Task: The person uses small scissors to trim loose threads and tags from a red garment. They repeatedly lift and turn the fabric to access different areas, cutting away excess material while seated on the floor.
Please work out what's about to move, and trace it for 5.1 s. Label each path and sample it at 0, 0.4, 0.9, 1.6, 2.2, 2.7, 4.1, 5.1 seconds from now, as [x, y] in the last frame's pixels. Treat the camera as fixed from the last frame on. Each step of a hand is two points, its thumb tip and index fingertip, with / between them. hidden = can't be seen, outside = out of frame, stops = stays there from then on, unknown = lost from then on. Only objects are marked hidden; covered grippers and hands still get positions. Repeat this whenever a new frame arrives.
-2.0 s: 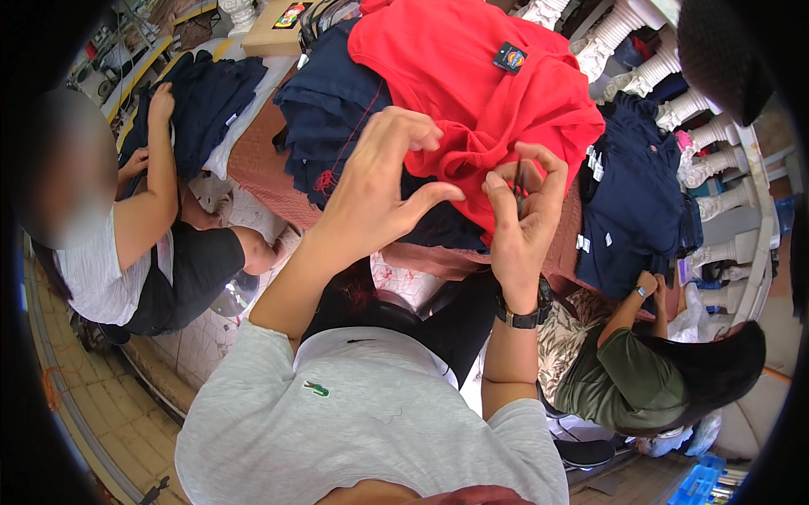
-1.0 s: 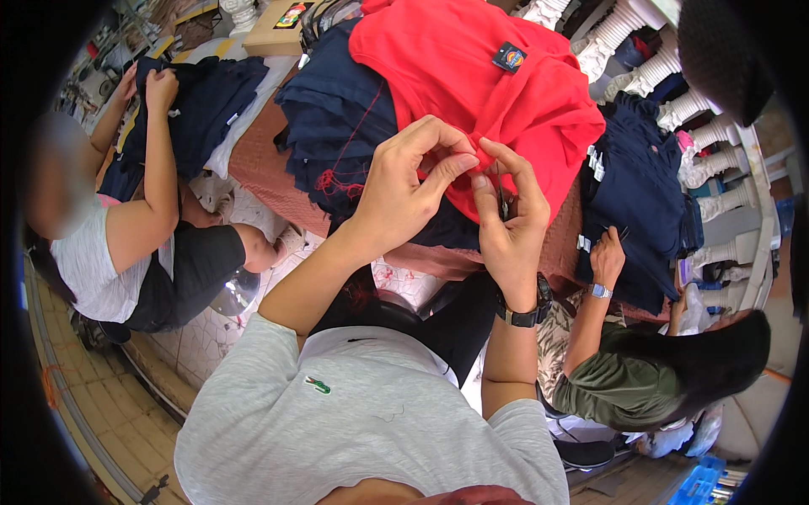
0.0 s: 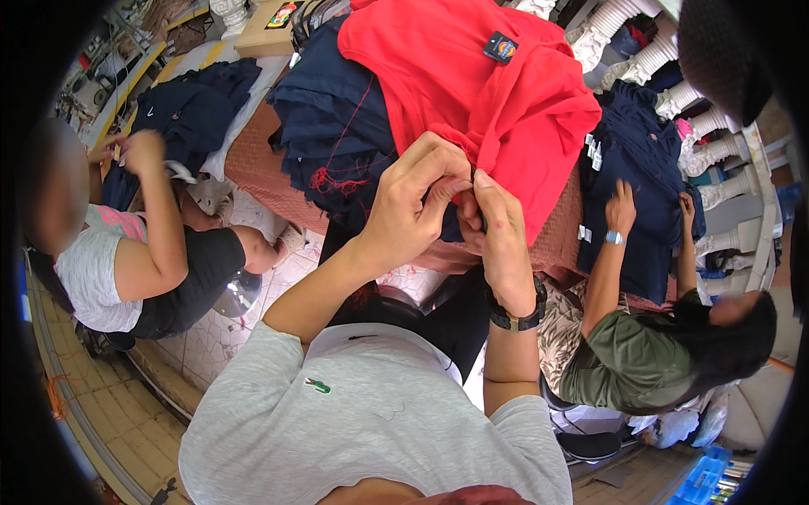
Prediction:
red T-shirt: [480, 101] [481, 97] [483, 101] [493, 97] [496, 96] [499, 87] [495, 95] [455, 72]
small black thread snips: [478, 202] [510, 216] [536, 205] [503, 206] [629, 191] [646, 162] [605, 69] [560, 160]
left hand: [466, 181]/[461, 178] [403, 155]/[384, 147] [424, 183]/[426, 132] [384, 159]/[371, 76] [387, 91]/[374, 60] [311, 17]/[313, 7] [440, 124]/[442, 124] [427, 201]/[409, 86]
right hand: [484, 172]/[471, 214] [470, 189]/[501, 194] [495, 188]/[517, 169] [453, 192]/[463, 185] [612, 160]/[627, 148] [627, 132]/[648, 107] [577, 52]/[582, 37] [541, 135]/[557, 109]

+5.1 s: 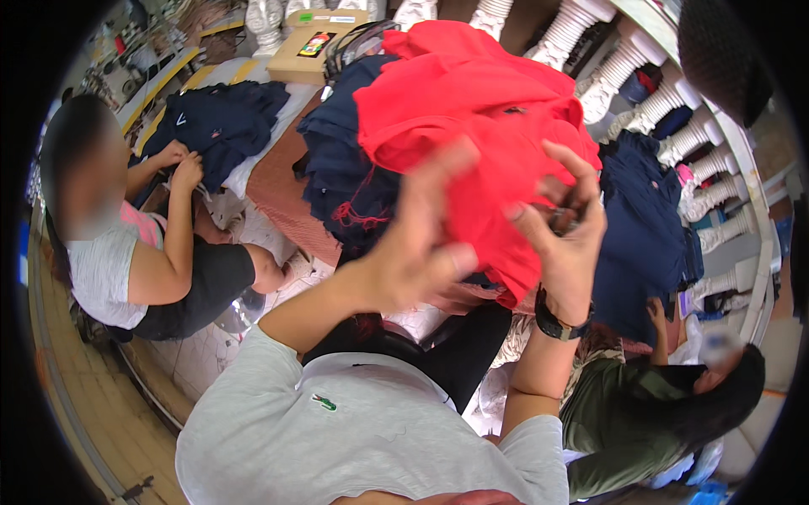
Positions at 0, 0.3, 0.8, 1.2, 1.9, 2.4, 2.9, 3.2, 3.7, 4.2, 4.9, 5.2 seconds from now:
red T-shirt: [480, 133] [476, 143] [467, 135] [519, 144] [530, 131] [530, 135] [525, 137] [524, 136] [519, 143] [520, 147] [521, 150] [519, 155]
small black thread snips: [562, 212] [641, 175] [504, 127] [644, 122] [557, 200] [561, 212] [554, 211] [554, 215] [540, 225] [510, 210] [519, 232] [562, 233]
left hand: [448, 243]/[439, 140] [380, 157]/[360, 124] [383, 87]/[403, 75] [442, 70]/[448, 68] [512, 171]/[524, 153] [511, 162]/[516, 146] [504, 166]/[505, 160] [515, 185]/[518, 172] [501, 187]/[494, 182] [500, 191]/[492, 188] [496, 201]/[491, 198] [479, 234]/[467, 230]
right hand: [548, 190]/[563, 166] [610, 144]/[624, 128] [472, 115]/[469, 93] [620, 102]/[610, 90] [531, 183]/[556, 171] [538, 181]/[547, 177] [523, 189]/[548, 172] [521, 192]/[544, 179] [512, 202]/[527, 196] [521, 206]/[495, 227] [527, 202]/[507, 244] [537, 217]/[545, 221]

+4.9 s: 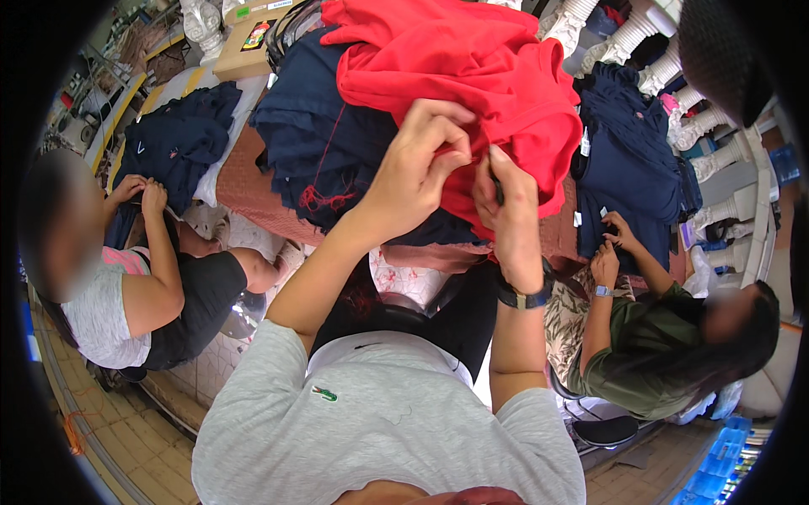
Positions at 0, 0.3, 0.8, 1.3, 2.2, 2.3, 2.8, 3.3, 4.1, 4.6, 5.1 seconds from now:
red T-shirt: [478, 91] [475, 97] [474, 91] [463, 107] [455, 120] [455, 117] [462, 108] [466, 86] [466, 87] [466, 89] [460, 84]
small black thread snips: [496, 183] [545, 177] [532, 169] [498, 188] [434, 225] [450, 219] [528, 190] [532, 159] [451, 170] [453, 167] [512, 176]
left hand: [463, 152]/[457, 151] [448, 194]/[434, 192] [455, 159]/[444, 143] [419, 194]/[417, 195] [400, 230]/[395, 227] [393, 257]/[388, 253] [461, 225]/[449, 205] [462, 134]/[466, 128] [445, 132]/[443, 138] [450, 141]/[442, 145] [433, 149]/[422, 129]
right hand: [499, 149]/[485, 198] [513, 163]/[523, 166] [485, 151]/[511, 135] [501, 187]/[481, 201] [443, 209]/[443, 250] [488, 210]/[470, 243] [487, 176]/[498, 158] [496, 139]/[498, 125] [470, 149]/[434, 176] [464, 140]/[443, 177] [494, 150]/[497, 134]

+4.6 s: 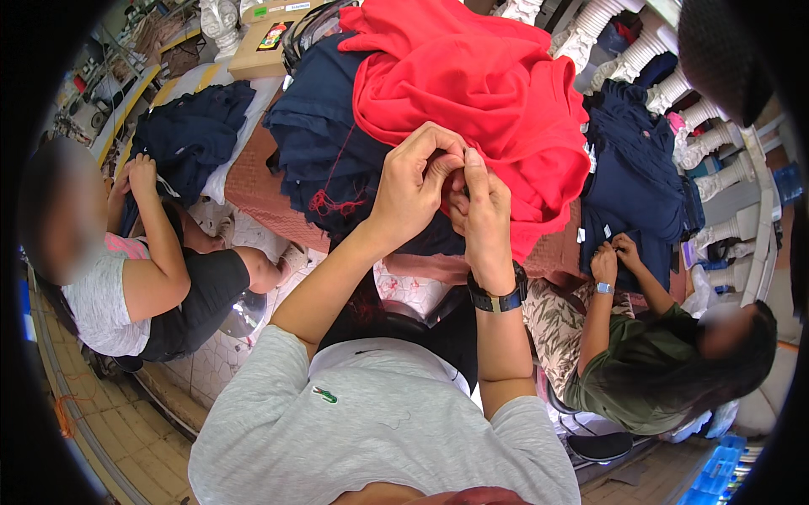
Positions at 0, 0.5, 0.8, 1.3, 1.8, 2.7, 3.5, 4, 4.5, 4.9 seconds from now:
red T-shirt: [480, 104] [476, 99] [474, 98] [471, 105] [476, 105] [472, 107] [482, 112] [493, 117] [456, 104] [463, 97]
small black thread snips: [464, 179] [521, 191] [522, 164] [514, 173] [497, 223] [503, 182] [522, 241] [533, 270] [593, 190] [563, 209]
left hand: [463, 154]/[454, 158] [446, 161]/[436, 141] [458, 161]/[453, 134] [413, 166]/[409, 175] [424, 155]/[431, 167] [449, 181]/[425, 151] [306, 1]/outside [358, 42]/[387, 21] outside outside
right hand: [476, 153]/[454, 189] [504, 165]/[508, 149] [483, 147]/[489, 135] [470, 154]/[483, 153] [514, 192]/[478, 214] [488, 177]/[489, 181] [486, 207]/[517, 175] [498, 231]/[515, 220] [572, 175]/[576, 173] [530, 182]/[540, 164]

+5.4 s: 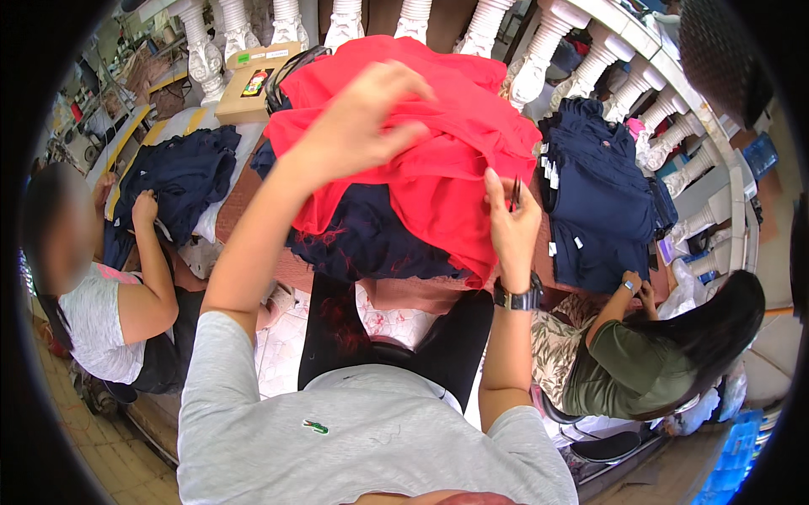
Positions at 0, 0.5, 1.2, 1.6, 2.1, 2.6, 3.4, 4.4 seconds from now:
red T-shirt: [423, 154] [402, 147] [410, 144] [399, 140] [407, 139] [396, 142] [390, 145] [382, 147]
small black thread snips: [514, 197] [476, 202] [538, 146] [514, 156] [467, 187] [448, 221] [456, 223] [469, 195]
left hand: [418, 123]/[427, 100] [332, 103]/[353, 83] [381, 179]/[376, 125] [427, 161]/[438, 141] [415, 177]/[415, 139] [407, 187]/[405, 182] [379, 235]/[387, 224] [407, 193]/[389, 168]
right hand: [488, 177]/[495, 184] [440, 180]/[446, 167] [528, 137]/[526, 123] [497, 148]/[497, 138] [440, 167]/[452, 163] [422, 208]/[418, 221] [460, 188]/[446, 210] [436, 181]/[440, 169]

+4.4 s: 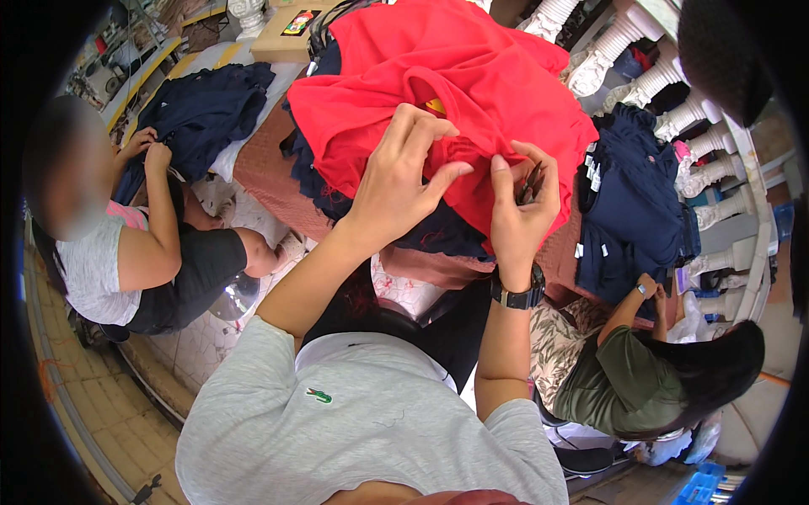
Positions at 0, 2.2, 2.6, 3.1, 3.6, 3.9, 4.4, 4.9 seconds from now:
small black thread snips: [530, 184] [531, 155] [536, 159] [500, 186] [454, 206] [455, 200] [456, 205] [488, 233]
left hand: [466, 167]/[453, 136] [413, 129]/[409, 120] [462, 154]/[450, 131] [456, 151]/[446, 142] [443, 168]/[438, 164] [443, 173]/[438, 173] [447, 186]/[438, 186] [436, 185]/[421, 160]
right hand: [498, 160]/[504, 149] [508, 140]/[509, 157] [510, 144]/[509, 156] [480, 169]/[481, 142] [468, 175]/[435, 212] [466, 169]/[440, 207] [466, 178]/[449, 222] [451, 216]/[464, 217]

